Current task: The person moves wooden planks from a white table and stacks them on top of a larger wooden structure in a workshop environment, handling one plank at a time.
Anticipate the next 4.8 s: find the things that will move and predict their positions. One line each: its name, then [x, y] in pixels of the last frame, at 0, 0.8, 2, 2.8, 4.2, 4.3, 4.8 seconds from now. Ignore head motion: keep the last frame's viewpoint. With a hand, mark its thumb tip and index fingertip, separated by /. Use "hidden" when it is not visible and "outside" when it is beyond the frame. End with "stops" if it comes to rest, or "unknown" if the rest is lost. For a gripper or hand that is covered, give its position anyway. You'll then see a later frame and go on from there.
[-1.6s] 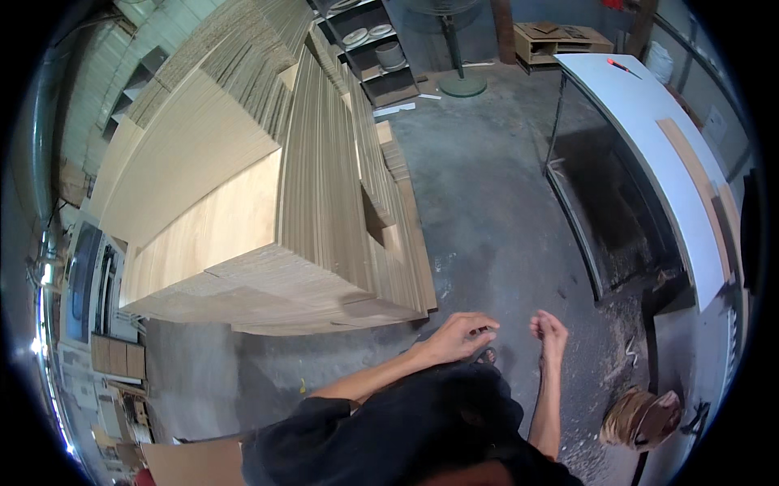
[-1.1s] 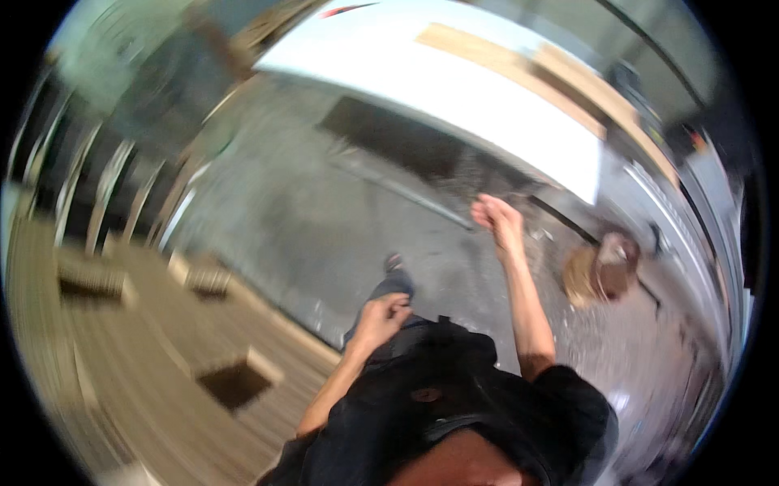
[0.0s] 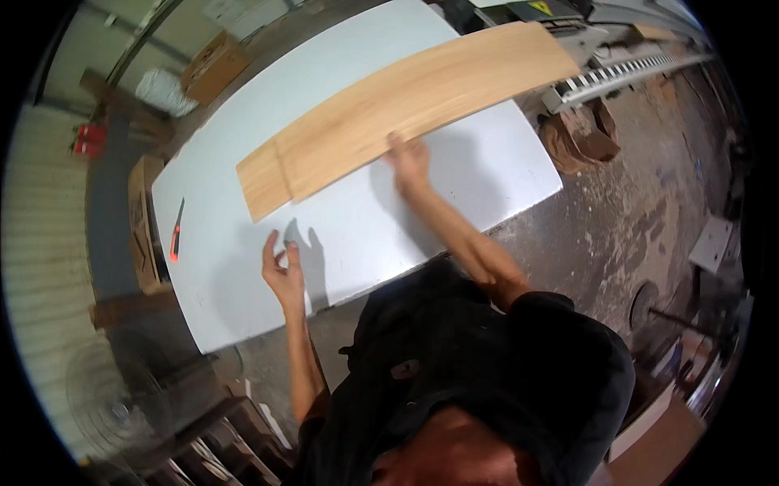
light wooden plank: [408, 97] [346, 120] [371, 130] [389, 126] hidden hidden hidden
light wooden plank: hidden hidden [607, 29] [538, 33] [404, 93] [386, 111] [389, 154]
left hand: [295, 246]/[280, 233] [276, 217]/[254, 195] [270, 221]/[245, 209] [372, 128]/[357, 112] [246, 205]/[242, 203] [249, 207]/[234, 207] [256, 206]/[249, 205]
right hand: [394, 132]/[394, 133] [364, 171]/[360, 140] [484, 97]/[498, 91] [526, 50]/[536, 39] [513, 77]/[526, 82] [498, 89]/[511, 79] [492, 118]/[506, 132]

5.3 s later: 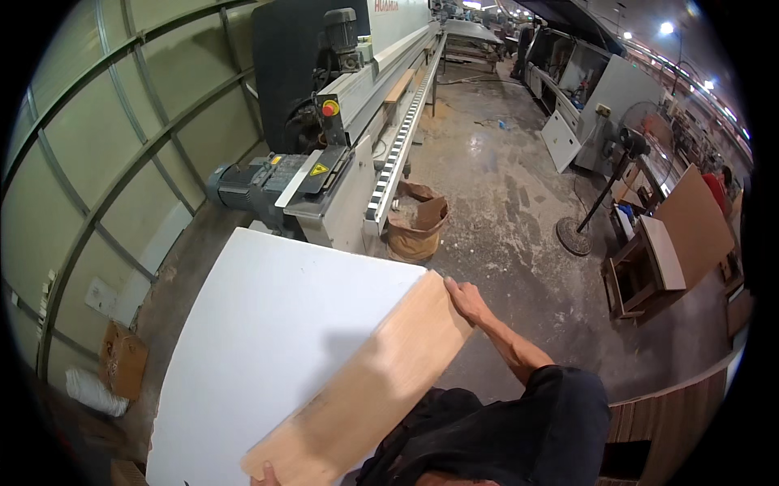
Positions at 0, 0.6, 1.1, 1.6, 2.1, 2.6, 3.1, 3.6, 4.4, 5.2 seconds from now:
light wooden plank: [365, 383] [339, 382] [370, 386] [503, 367] [617, 306] [653, 267] [714, 262] hidden hidden hidden
left hand: [270, 467]/[261, 467] outside [250, 483]/[235, 479] [408, 324]/[391, 310] [550, 231]/[537, 231] [592, 193]/[584, 201] [677, 203]/[675, 205] unknown
right hand: [449, 280]/[451, 296] [434, 264]/[411, 264] [452, 270]/[448, 283] [556, 341]/[543, 352] [656, 344]/[640, 353] [689, 354]/[671, 366] unknown

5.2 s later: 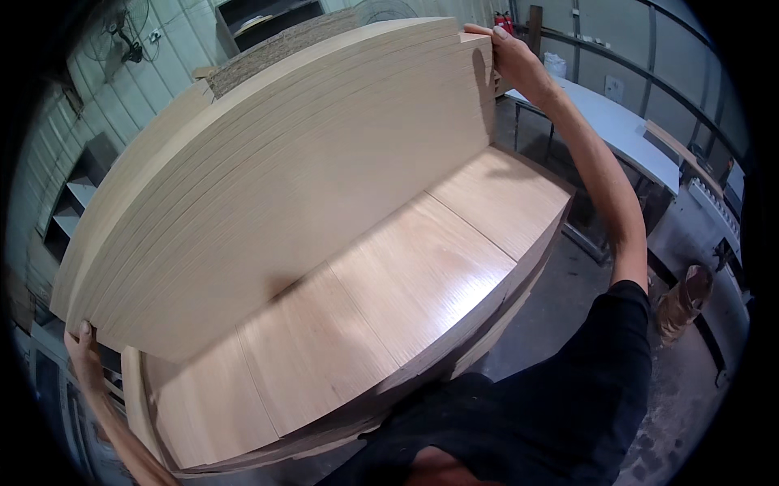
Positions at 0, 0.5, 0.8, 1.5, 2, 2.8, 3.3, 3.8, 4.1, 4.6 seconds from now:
light wooden plank: [237, 103] [236, 109] [245, 108] [233, 101] [257, 85] [243, 105] hidden hidden hidden hidden
left hand: [82, 325]/[78, 308] [91, 316]/[85, 298] [92, 306]/[88, 294] [101, 275]/[110, 262] [77, 279]/[83, 260] [117, 340]/[105, 331] [591, 345]/[588, 333] [645, 268]/[646, 258] [630, 212]/[628, 213] [621, 145]/[616, 145]
right hand: [495, 37]/[466, 35] [481, 43]/[462, 30] [481, 45]/[463, 33] [518, 34]/[506, 27] [512, 41]/[515, 18] [590, 273]/[587, 286] [543, 361]/[538, 357] [626, 331]/[623, 331] [636, 291]/[634, 294] [689, 196]/[684, 200]

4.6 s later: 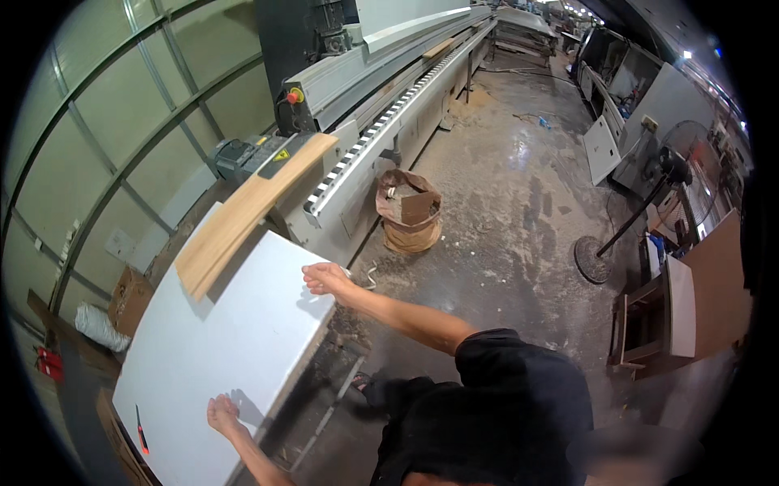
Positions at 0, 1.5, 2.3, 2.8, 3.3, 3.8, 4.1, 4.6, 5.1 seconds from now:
light wooden plank: [231, 249] [203, 348] [214, 380] [222, 390] hidden hidden hidden hidden hidden
light wooden plank: [250, 204] [225, 273] [209, 369] [211, 371] [217, 364] [224, 367] [227, 369] [234, 367] [234, 367]
light wooden plank: hidden hidden hidden [176, 153] [176, 153] [176, 153] [176, 153] [176, 153] [230, 193]
left hand: [217, 397]/[212, 397] [194, 357]/[194, 353] [183, 421]/[172, 422] [184, 453]/[192, 468] [197, 464]/[191, 457] [209, 471]/[195, 471] [212, 474]/[197, 471] [198, 439]/[187, 429] [205, 363]/[198, 356]
right hand: [304, 268]/[306, 277] [264, 247]/[271, 242] [297, 293]/[306, 280] [250, 311]/[251, 292] [275, 329]/[262, 298] [284, 324]/[268, 298] [283, 323]/[266, 299] [264, 267]/[266, 245] [290, 200]/[296, 181]

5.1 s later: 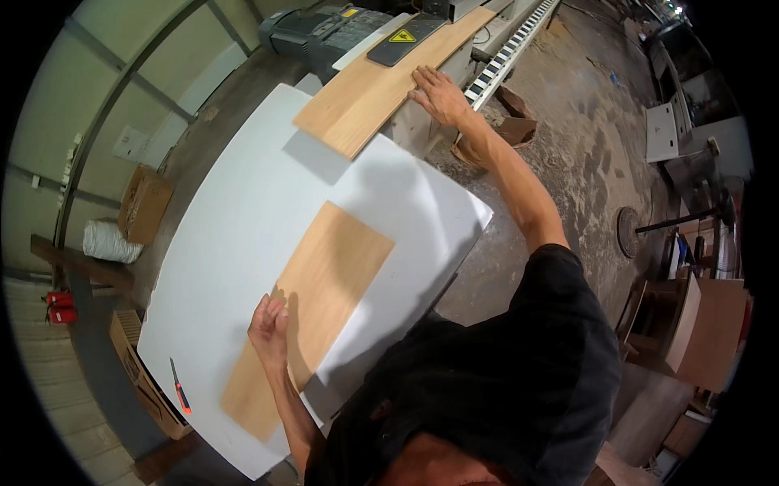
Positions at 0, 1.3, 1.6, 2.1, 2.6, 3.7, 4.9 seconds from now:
light wooden plank: [387, 83] [370, 239] [323, 386] [295, 449] outside outside [609, 379]
left hand: [284, 312]/[268, 298] [235, 351]/[229, 350] [243, 390]/[237, 393] [237, 398]/[236, 402] [247, 392]/[241, 384] [245, 402]/[224, 391] unknown
right hand: [411, 95]/[417, 72] [406, 138]/[423, 133] [385, 219]/[399, 203] [363, 234]/[377, 218] [476, 252]/[482, 263] [461, 229]/[450, 227] [612, 393]/[594, 389]

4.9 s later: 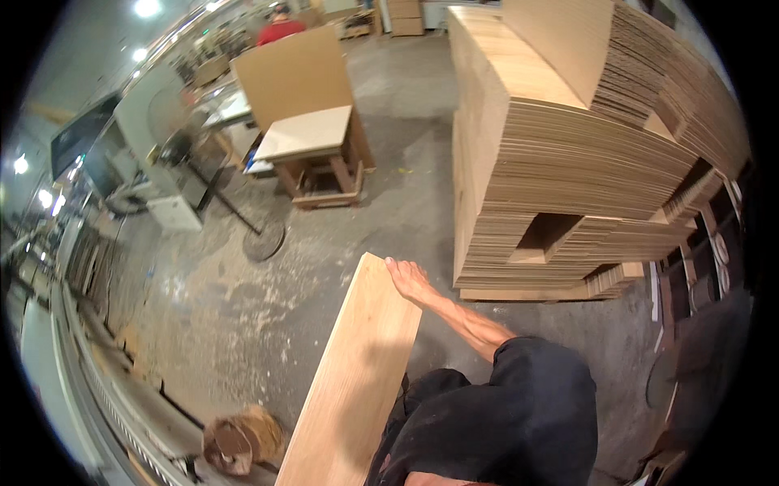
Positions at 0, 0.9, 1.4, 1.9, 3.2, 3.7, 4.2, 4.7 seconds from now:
light wooden plank: [353, 377] [340, 127] [371, 29] outside outside outside stops
right hand: [391, 259]/[401, 277] [525, 110]/[538, 106] [604, 78]/[632, 107] unknown

